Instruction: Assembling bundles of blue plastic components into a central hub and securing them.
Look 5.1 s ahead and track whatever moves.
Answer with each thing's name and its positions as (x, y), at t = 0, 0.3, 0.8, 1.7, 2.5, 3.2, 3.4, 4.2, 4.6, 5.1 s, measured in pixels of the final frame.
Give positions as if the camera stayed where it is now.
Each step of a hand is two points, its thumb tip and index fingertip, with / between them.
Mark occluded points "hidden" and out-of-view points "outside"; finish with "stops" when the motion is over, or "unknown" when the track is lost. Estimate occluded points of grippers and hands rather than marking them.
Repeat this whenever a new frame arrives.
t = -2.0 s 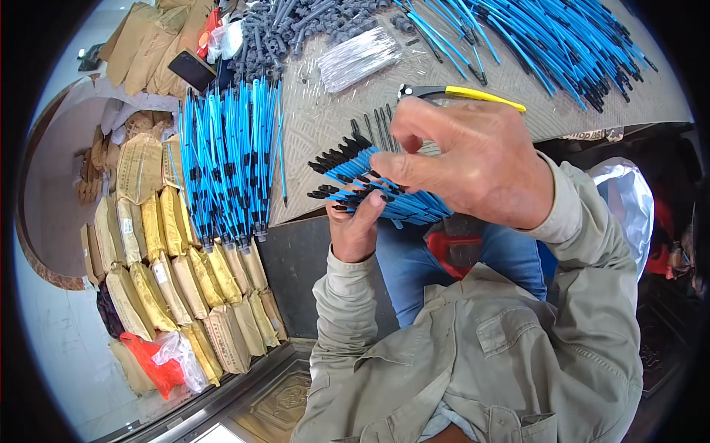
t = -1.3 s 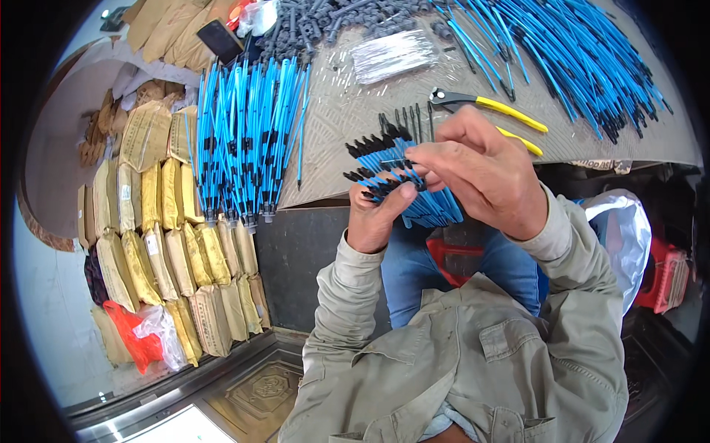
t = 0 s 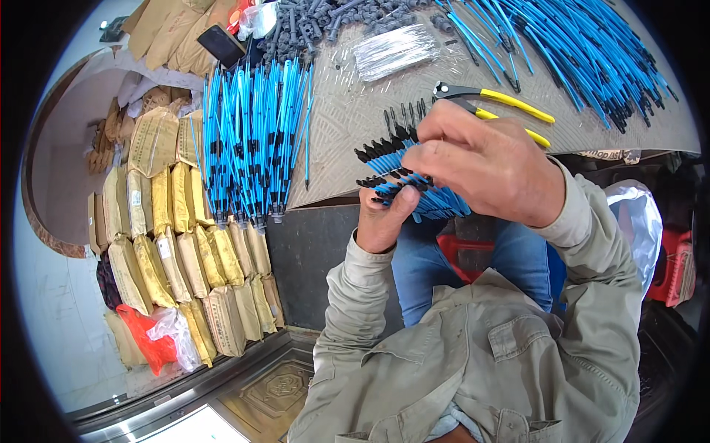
thin metal wire: (393, 172) (392, 174) (392, 174) (393, 159) (377, 166) (377, 170) (379, 168) (381, 164) (382, 161) (386, 162)
left hand: (413, 187)/(423, 177) (416, 189)/(426, 176) (440, 197)/(441, 178) (434, 186)/(440, 167) (426, 186)/(435, 174) (426, 191)/(437, 177) (428, 189)/(437, 176) (428, 188)/(432, 173) (436, 192)/(432, 176) (443, 195)/(440, 181)
right hand: (435, 170)/(422, 162) (435, 170)/(420, 164) (442, 176)/(416, 170) (400, 42)/(406, 41) (394, 34)/(390, 38) (452, 133)/(415, 122) (452, 129)/(415, 120) (434, 133)/(418, 129) (428, 135)/(411, 134) (427, 132)/(410, 132)

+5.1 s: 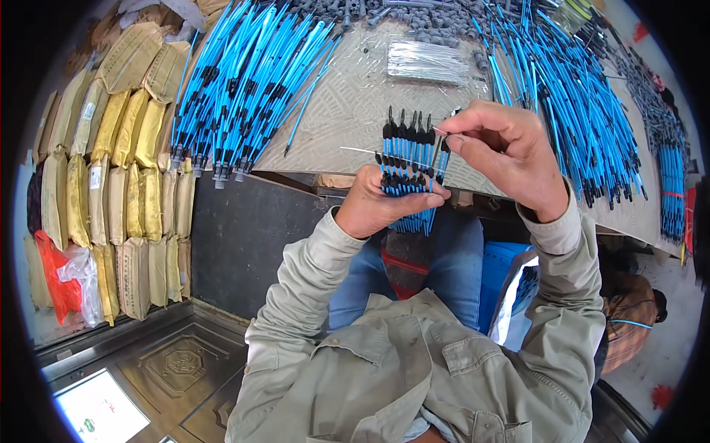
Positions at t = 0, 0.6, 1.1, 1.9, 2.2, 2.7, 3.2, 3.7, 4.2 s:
bundle of blue ribs with black tips: (410, 168) (407, 172) (405, 175) (405, 172) (407, 173) (408, 174) (407, 172) (408, 178) (403, 182)
thin metal wire: (390, 156) (386, 167) (385, 176) (382, 175) (386, 173) (387, 171) (391, 174) (396, 185) (382, 187)
thin metal wire: (440, 132) (432, 141) (422, 142) (420, 142) (414, 139) (418, 140) (406, 139) (402, 141) (392, 145)
left hand: (434, 205)/(436, 192) (428, 209)/(434, 194) (424, 211)/(430, 195) (423, 211)/(431, 196) (423, 209)/(427, 198) (423, 210)/(427, 199) (426, 214)/(433, 197) (427, 217)/(437, 199) (421, 221)/(430, 206)
right hand: (457, 145)/(443, 138) (453, 156)/(440, 148) (435, 155)/(425, 146) (433, 153)/(434, 145) (427, 159)/(424, 149) (428, 157)/(423, 147) (424, 153)/(421, 142) (416, 154)/(415, 142) (403, 159)/(396, 145)

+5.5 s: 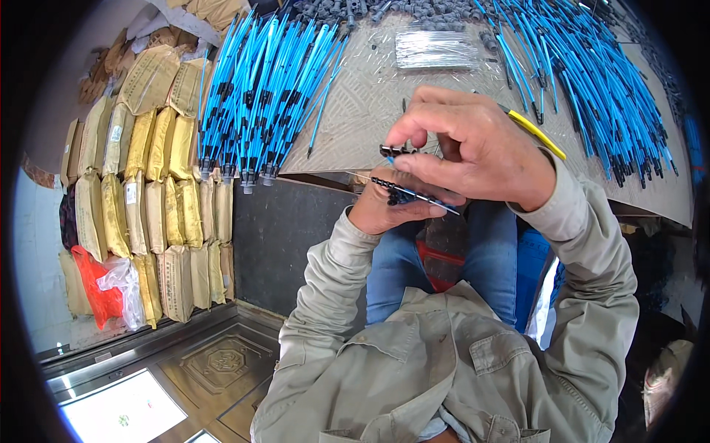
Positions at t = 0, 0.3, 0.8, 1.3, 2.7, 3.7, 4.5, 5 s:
bundle of blue ribs with black tips: (408, 177) (417, 166) (423, 163) (426, 200) (431, 191) (432, 195) (425, 206) (429, 206)
thin metal wire: (404, 189) (403, 187) (412, 184) (415, 241) (426, 238) stops
thin metal wire: (397, 150) (429, 151) (423, 142) (410, 181) (434, 210) stops
left hand: (438, 216)/(447, 201) (441, 210)/(452, 190) (444, 210)/(457, 189) (437, 240)/(454, 215) (389, 229)/(406, 152) (408, 193)/(452, 153) stops
right hand: (419, 157)/(409, 148) (486, 172)/(487, 163) (490, 162)/(480, 123) (432, 176)/(407, 144) (428, 136)/(417, 121) (432, 34)/(432, 36) (484, 118)/(476, 115) (477, 112)/(468, 109)

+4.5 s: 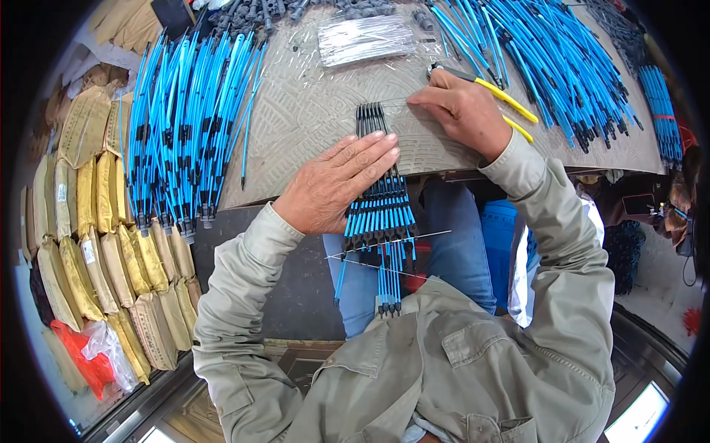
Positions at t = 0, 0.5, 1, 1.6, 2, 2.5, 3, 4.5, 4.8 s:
bundle of blue ribs with black tips: (379, 213) (384, 212) (398, 210) (397, 202) (385, 204) (387, 197) (389, 168) hidden (391, 174)
thin metal wire: (388, 243) (388, 243) (388, 243) (388, 243) (392, 193) (387, 141) (383, 105) hidden (389, 114)
thin metal wire: (390, 101) (380, 101) (377, 103) (363, 101) (354, 114) stops
left hand: (363, 203)/(396, 153) (357, 202)/(397, 151) (366, 204)/(400, 152) (381, 216)/(406, 148) (390, 205)/(404, 144) (403, 194)/(397, 128) (402, 186)/(385, 140) unknown
right hand: (429, 105)/(420, 103) (420, 99)/(410, 98) (406, 98)/(404, 97) (404, 91)/(395, 83) (395, 263)/(401, 231) (380, 221)/(385, 205) (426, 164)/(428, 150) (488, 196)/(421, 168) (474, 209)/(421, 163)

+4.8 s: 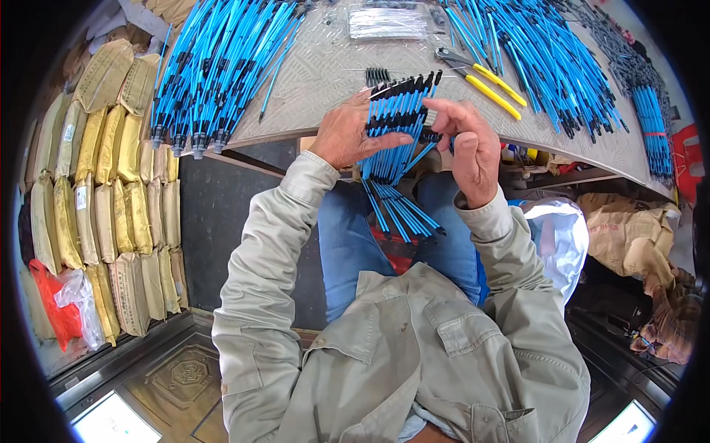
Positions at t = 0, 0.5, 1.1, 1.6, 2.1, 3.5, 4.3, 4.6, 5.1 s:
bundle of blue ribs with black tips: (395, 128) (395, 132) (393, 132) (499, 161) (467, 217) (462, 234) (456, 244) stops
thin metal wire: (399, 83) (404, 87) (464, 84) (539, 91) hidden hidden hidden hidden hidden
gray plastic hub: hidden hidden hidden hidden hidden (416, 173) (423, 191) (426, 192) (431, 192)
left hand: (407, 143)/(401, 109) (405, 146)/(399, 112) (399, 139)/(394, 101) (475, 218)/(482, 175) (446, 229)/(452, 215) (406, 182)/(408, 166) (409, 185)/(424, 172) (411, 189)/(427, 175) (433, 208)/(424, 173)
right hand: (465, 132)/(423, 108) (470, 125)/(434, 130) (379, 144)/(370, 110) (496, 153)/(471, 117) (458, 207)/(449, 200) (448, 227)/(437, 223) (442, 233)/(435, 223) stops

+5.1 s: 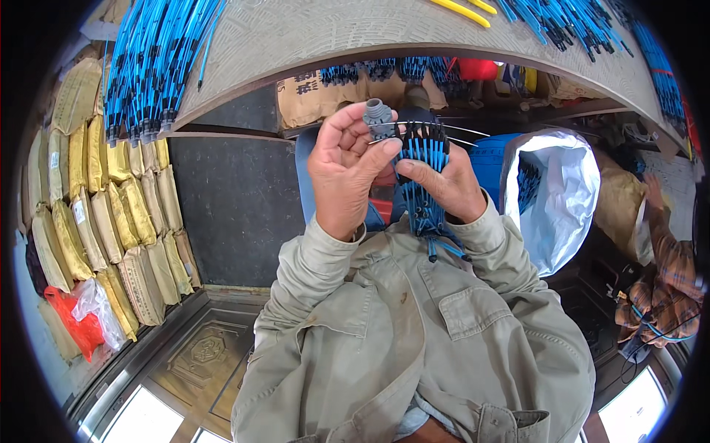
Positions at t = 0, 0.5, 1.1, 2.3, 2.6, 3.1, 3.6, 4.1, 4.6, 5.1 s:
bundle of blue ribs with black tips: (424, 177) (425, 178) (430, 182) (420, 193) (417, 190) (421, 196) (411, 197) (421, 217) (410, 211) (423, 221)
gray plastic hub: (379, 120) (387, 122) (391, 127) (381, 145) (374, 143) (380, 150) (373, 161) (386, 181) (375, 178) (387, 195)
left hand: (383, 138)/(369, 100) (392, 156)/(380, 110) (396, 162)/(384, 118) (388, 167)/(377, 131) (381, 163)/(374, 127) (380, 169)/(377, 135) (360, 181)/(382, 147) (374, 198)/(390, 162) (362, 190)/(385, 156) (377, 194)/(398, 186)
right hand: (401, 167)/(397, 152) (401, 170)/(403, 159) (404, 177)/(404, 163) (431, 172)/(433, 132) (396, 187)/(398, 151) (399, 179)/(408, 148) (397, 200)/(403, 168) (407, 202)/(403, 175) (404, 196)/(404, 186) (403, 219)/(397, 195)

